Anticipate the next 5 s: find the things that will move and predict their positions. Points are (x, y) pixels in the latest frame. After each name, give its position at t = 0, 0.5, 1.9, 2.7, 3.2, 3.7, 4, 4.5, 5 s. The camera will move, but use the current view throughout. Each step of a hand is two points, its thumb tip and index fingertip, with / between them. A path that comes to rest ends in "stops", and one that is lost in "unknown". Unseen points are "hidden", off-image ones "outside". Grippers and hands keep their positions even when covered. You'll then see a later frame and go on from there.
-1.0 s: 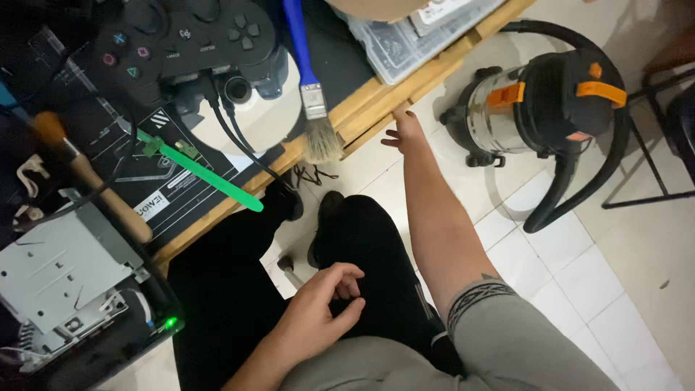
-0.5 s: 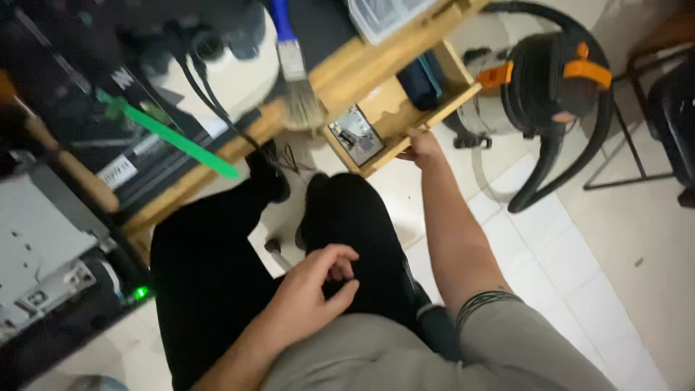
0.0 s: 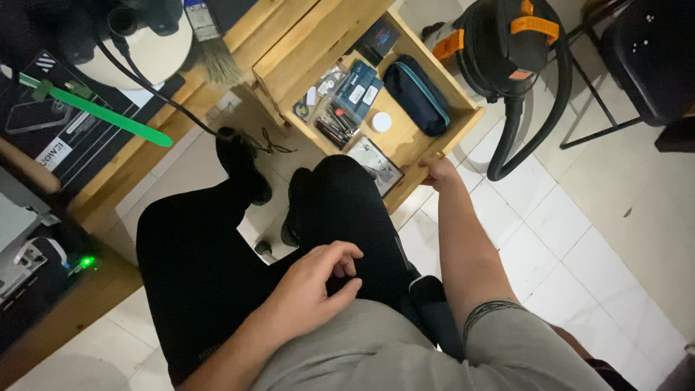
wooden drawer: (383, 113) (391, 119) (377, 107) (377, 107) (379, 108) (373, 99) (379, 113) stops
left hand: (358, 282)/(361, 261) (368, 283)/(371, 261) (312, 321)/(313, 296) (314, 326)/(314, 301) (318, 314)/(318, 289) (322, 295)/(322, 272) (323, 303)/(325, 282) (317, 285)/(318, 265) (314, 262)/(314, 242)
right hand: (419, 162)/(419, 156) (430, 164)/(431, 158) (333, 140)/(346, 115) (341, 168)/(352, 171) (422, 132)/(428, 133) (401, 145)/(405, 142) (410, 159)/(414, 157) (381, 70)/(400, 50) (366, 67)/(388, 37)

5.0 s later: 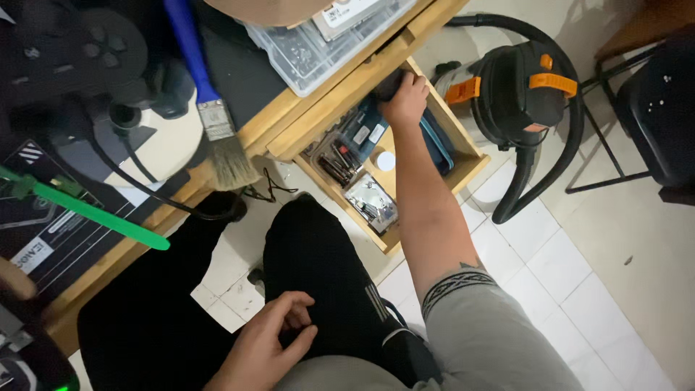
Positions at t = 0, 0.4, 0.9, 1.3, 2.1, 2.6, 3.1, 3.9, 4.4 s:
small black and blue cardboard box: (390, 85) (409, 125) outside outside outside outside outside outside outside
left hand: (314, 332)/(315, 306) (324, 348)/(326, 320) outside/(286, 368) outside outside outside outside outside outside
right hand: (381, 106)/(406, 80) (421, 126)/(435, 117) outside/(335, 346) outside outside outside outside outside outside

